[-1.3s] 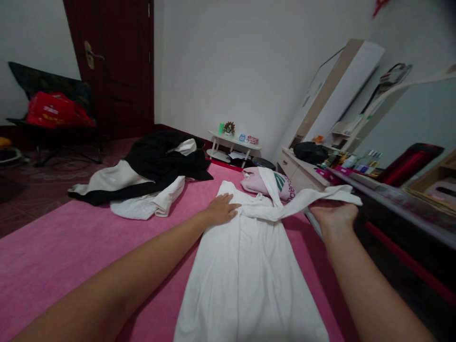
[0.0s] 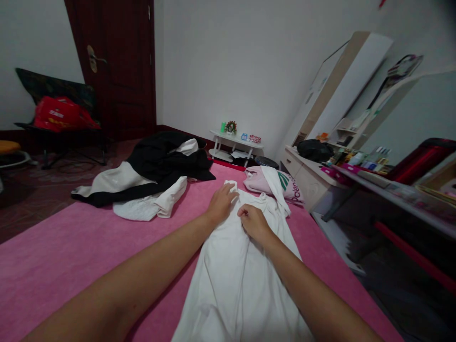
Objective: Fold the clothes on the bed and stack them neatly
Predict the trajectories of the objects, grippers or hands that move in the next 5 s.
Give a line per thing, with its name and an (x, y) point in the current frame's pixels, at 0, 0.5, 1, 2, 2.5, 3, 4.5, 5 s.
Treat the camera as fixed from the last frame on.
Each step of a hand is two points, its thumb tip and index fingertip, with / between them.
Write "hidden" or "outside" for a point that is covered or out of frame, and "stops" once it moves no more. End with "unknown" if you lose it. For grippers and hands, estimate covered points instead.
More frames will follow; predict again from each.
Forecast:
white long-sleeved shirt: (242, 261) (243, 265) (245, 266) (230, 269) (230, 257) (234, 257) (246, 247) (244, 257)
left hand: (232, 201)/(238, 195) (232, 202)/(227, 193) (230, 204)/(237, 192) (209, 201)/(216, 195) (211, 230)/(220, 219) (186, 340)/(218, 310) (241, 275)/(247, 246) (196, 328)/(230, 294)
right hand: (246, 217)/(239, 216) (260, 225)/(254, 227) (264, 213)/(269, 206) (223, 248)/(221, 239) (234, 294)/(218, 282) (238, 324)/(209, 319) unknown

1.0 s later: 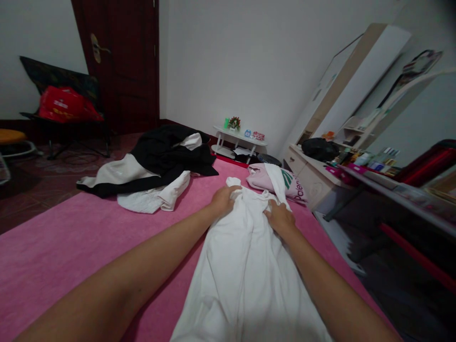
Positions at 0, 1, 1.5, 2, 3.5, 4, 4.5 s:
white long-sleeved shirt: (246, 261) (232, 264) (233, 253) (237, 252) (249, 243) (246, 253) (244, 259)
left hand: (233, 200)/(240, 189) (212, 196)/(219, 191) (214, 225)/(223, 215) (191, 332)/(221, 304) (244, 271)/(250, 242) (198, 319)/(233, 288) outside
right hand: (267, 210)/(271, 203) (227, 243)/(225, 234) (237, 288)/(221, 277) (240, 318)/(212, 312) unknown

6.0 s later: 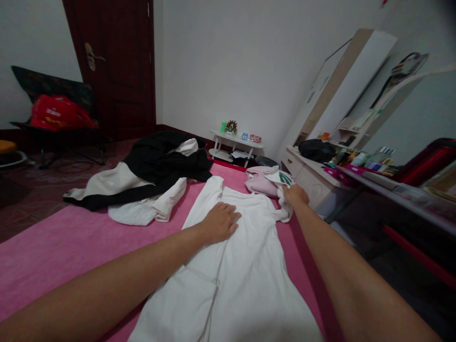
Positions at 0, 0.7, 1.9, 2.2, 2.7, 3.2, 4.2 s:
white long-sleeved shirt: (234, 264) (229, 273) (208, 257) (207, 257) (208, 252) (207, 267) (205, 278)
left hand: (237, 225)/(239, 218) (232, 220)/(238, 200) (199, 183)/(197, 184) (205, 187)/(206, 183) (215, 177)/(215, 176) (201, 193)/(198, 193) (216, 231)/(220, 237)
right hand: (283, 189)/(288, 191) (273, 259)/(280, 258) unknown

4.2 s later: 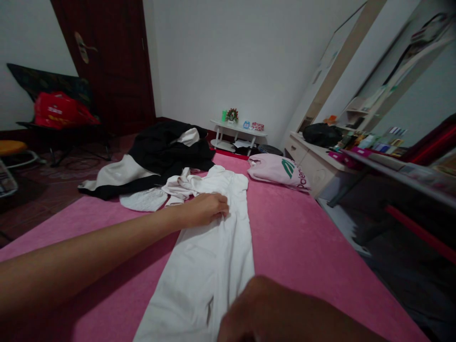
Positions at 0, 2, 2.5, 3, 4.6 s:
white long-sleeved shirt: (212, 253) (210, 245) (211, 245) (211, 245) (217, 235)
left hand: (220, 214)/(225, 219) (145, 193)/(147, 185) (145, 198)/(146, 185) (144, 185)/(146, 186) (234, 293)/(254, 299)
right hand: outside (217, 196)/(222, 185) unknown

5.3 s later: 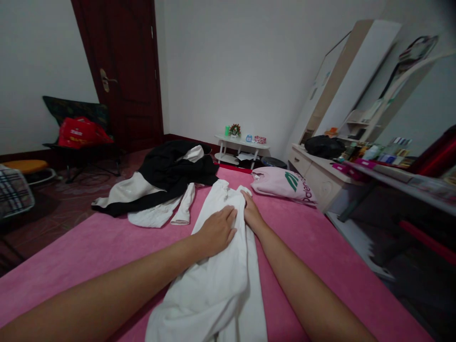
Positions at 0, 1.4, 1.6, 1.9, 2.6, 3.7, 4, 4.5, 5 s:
white long-sleeved shirt: (221, 262) (218, 259) (216, 275) (216, 274) (218, 270) stops
left hand: (235, 230)/(238, 212) (234, 233)/(236, 218) (226, 214)/(233, 217) (223, 203)/(229, 206) (236, 215)/(240, 221) (233, 252)/(236, 236) (231, 224)/(231, 222) (229, 222)/(234, 222) (229, 237)/(228, 227)

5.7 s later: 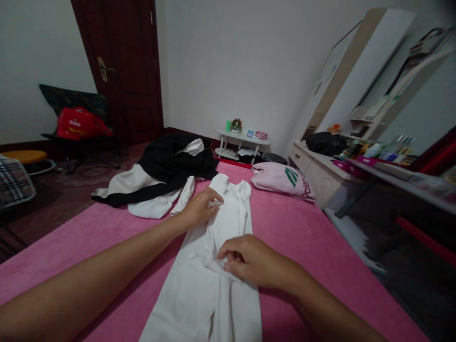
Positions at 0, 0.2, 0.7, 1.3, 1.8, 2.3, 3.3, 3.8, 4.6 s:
white long-sleeved shirt: (216, 258) (215, 258) (217, 254) (228, 217) (227, 217) (229, 217) (226, 218) (226, 219) (225, 212)
left hand: (218, 205)/(224, 201) (201, 218)/(219, 218) (189, 281)/(209, 273) (219, 193)/(215, 195) (211, 195)/(205, 193) unknown
right hand: (230, 263)/(220, 263) (250, 251)/(231, 249) (235, 285)/(217, 270) (250, 199)/(252, 192) (249, 202)/(250, 195) (227, 196)/(226, 189) (239, 195)/(240, 189) (244, 203)/(248, 193) (227, 241)/(207, 221)

